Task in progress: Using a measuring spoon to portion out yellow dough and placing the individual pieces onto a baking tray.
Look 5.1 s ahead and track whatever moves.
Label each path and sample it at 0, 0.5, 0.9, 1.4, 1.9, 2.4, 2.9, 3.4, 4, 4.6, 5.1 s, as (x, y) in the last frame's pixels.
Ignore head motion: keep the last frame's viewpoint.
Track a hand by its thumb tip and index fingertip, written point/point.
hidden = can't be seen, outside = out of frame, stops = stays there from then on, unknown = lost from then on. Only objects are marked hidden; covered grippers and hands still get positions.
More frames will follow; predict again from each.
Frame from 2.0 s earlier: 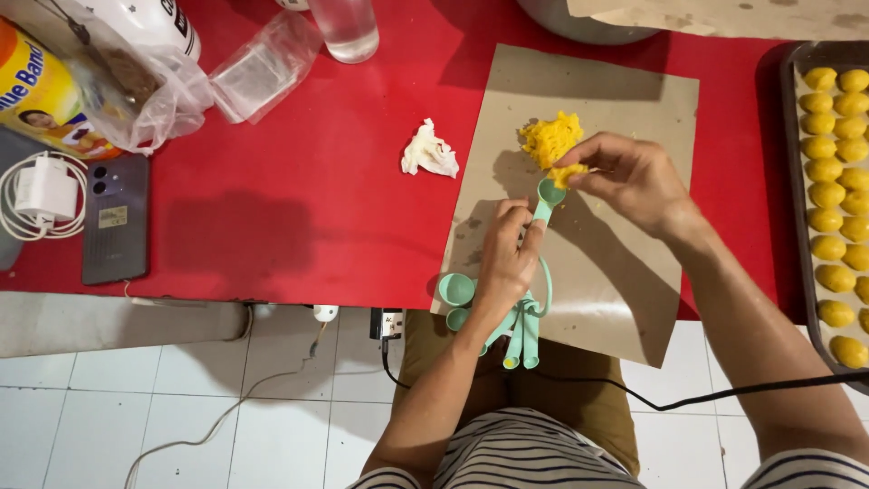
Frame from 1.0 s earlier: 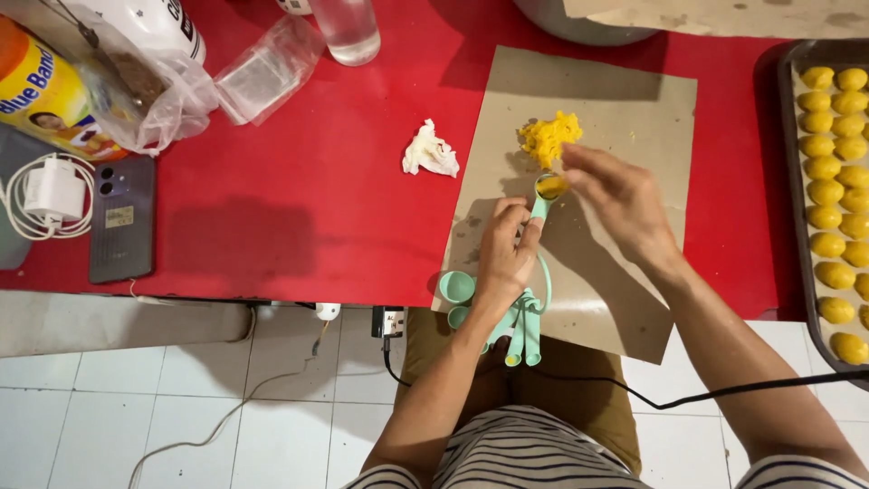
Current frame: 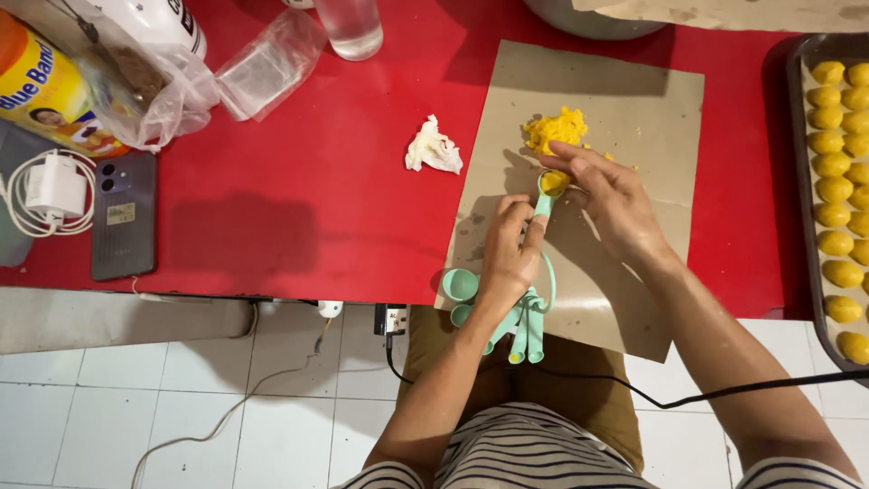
right hand: (570, 166)/(551, 147) (549, 181)/(541, 164) (556, 176)/(543, 160) (534, 179)/(526, 167) (552, 171)/(543, 158) (533, 197)/(520, 176) (544, 180)/(536, 160) (543, 182)/(541, 167) (564, 133)/(553, 125) (550, 184)/(541, 173) (564, 194)/(548, 164)

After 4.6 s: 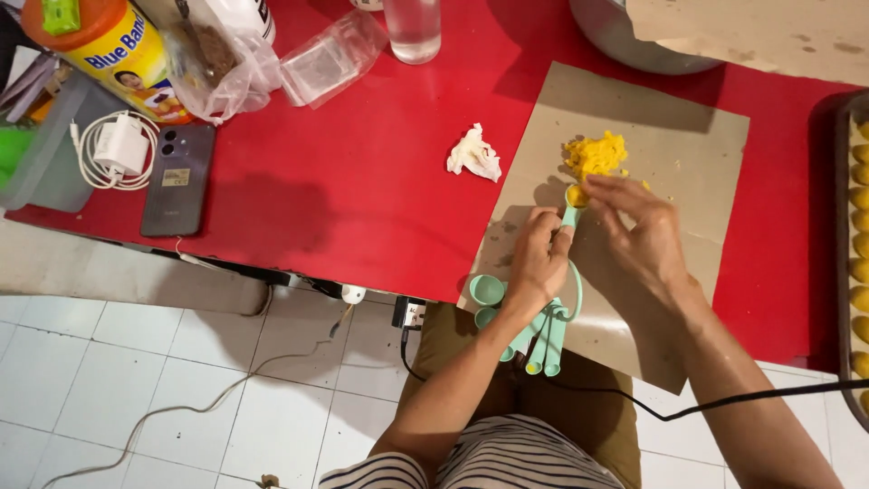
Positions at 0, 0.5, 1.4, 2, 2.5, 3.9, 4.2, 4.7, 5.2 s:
yellow dough piece: (576, 196) (577, 194) (575, 197) (576, 196) (579, 194) (594, 194) (824, 160) outside outside
right hand: (589, 199)/(582, 188) (601, 211)/(589, 180) (609, 206)/(571, 179) (614, 211)/(583, 176) (606, 203)/(590, 168) (592, 196)/(575, 182) (827, 155)/(809, 140) outside outside

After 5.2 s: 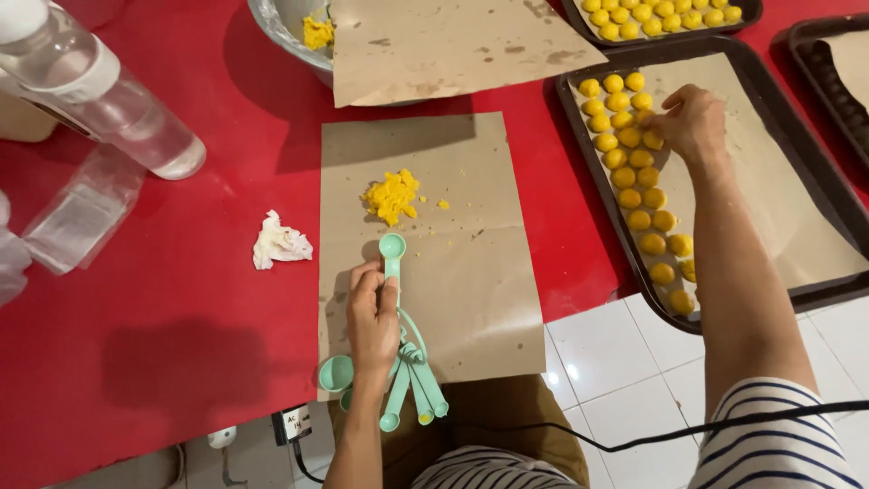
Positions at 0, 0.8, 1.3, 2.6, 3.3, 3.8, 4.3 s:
yellow dough piece: (653, 139) (650, 137) (630, 153) hidden hidden hidden hidden
yellow dough piece: hidden hidden hidden (424, 193) (437, 194) (440, 200) (446, 200)
left hand: (390, 279)/(391, 298) (391, 280)/(395, 294) (395, 280)/(396, 289) (397, 280)/(401, 278) (396, 281)/(397, 291) stops
right hand: (650, 122)/(664, 110) (658, 139)/(656, 119) (417, 229)/(397, 170) (419, 200)/(419, 194) (436, 198)/(425, 193) (447, 211)/(419, 196) (450, 192)/(431, 189)

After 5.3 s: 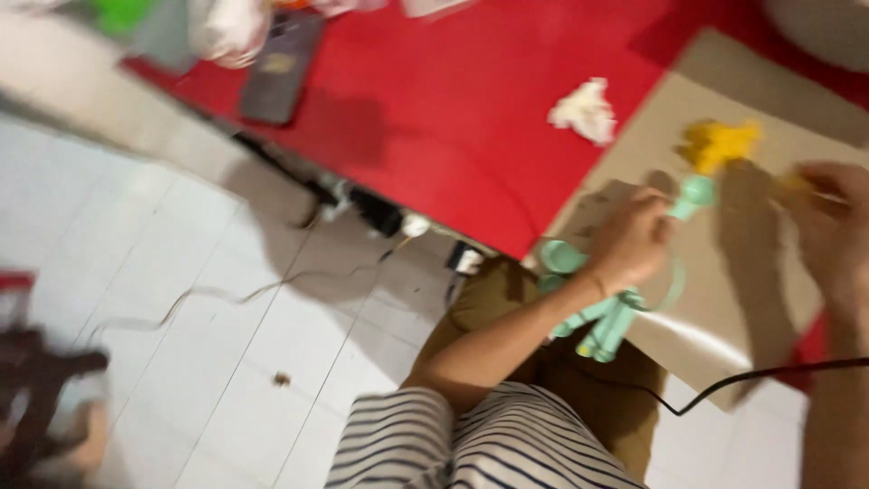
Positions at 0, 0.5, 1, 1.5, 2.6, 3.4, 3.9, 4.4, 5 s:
yellow dough piece: (792, 189) (735, 198) (724, 199) (732, 196) (731, 198) (736, 197) (730, 199) stops
left hand: (662, 221)/(665, 221) (681, 227)/(667, 235) stops
right hand: (777, 191)/(796, 172) (722, 204)/(723, 180) (717, 201)/(717, 179) (752, 194)/(735, 168) (739, 189)/(720, 167) (724, 208)/(719, 171) (723, 202)/(715, 179) (727, 196)/(718, 176) (690, 193)/(691, 187)

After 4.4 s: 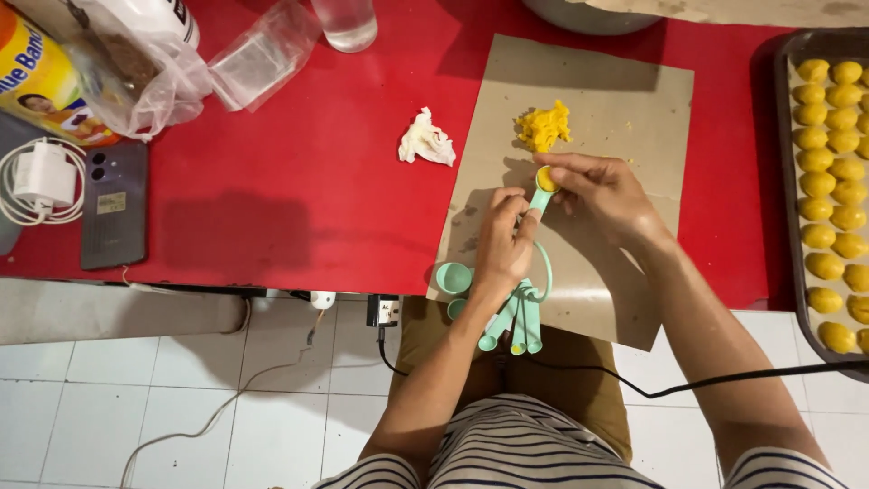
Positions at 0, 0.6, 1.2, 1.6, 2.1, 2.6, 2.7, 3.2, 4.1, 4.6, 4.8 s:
yellow dough piece: (546, 178) (543, 181) (536, 173) (538, 173) (547, 176) (596, 161) (608, 157) outside outside stops
right hand: (553, 172)/(541, 157) (523, 181)/(522, 176) (536, 189)/(547, 152) (537, 187)/(539, 149) (541, 186)/(530, 168) (556, 198)/(553, 181) (610, 177)/(609, 155) outside (652, 125)/(660, 85) (570, 137)/(563, 112) (575, 137)/(560, 117)

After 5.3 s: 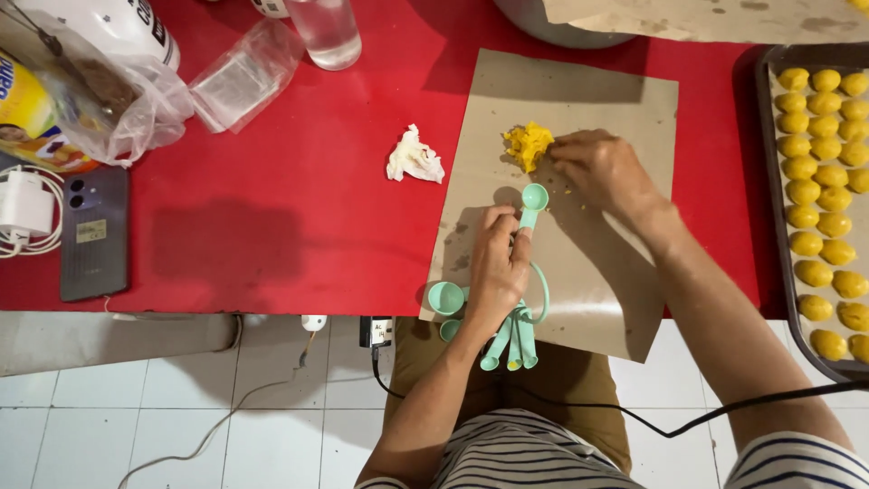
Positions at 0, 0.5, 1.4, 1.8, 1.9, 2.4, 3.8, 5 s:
yellow dough piece: (557, 156) (587, 183) hidden hidden hidden (573, 191) (553, 195) (526, 198)
right hand: (556, 163)/(547, 153) (590, 188)/(578, 181) (614, 189)/(596, 178) (566, 223)/(564, 208) (561, 231)/(553, 215) (571, 195)/(561, 182) (554, 208)/(542, 187) (529, 202)/(529, 183)

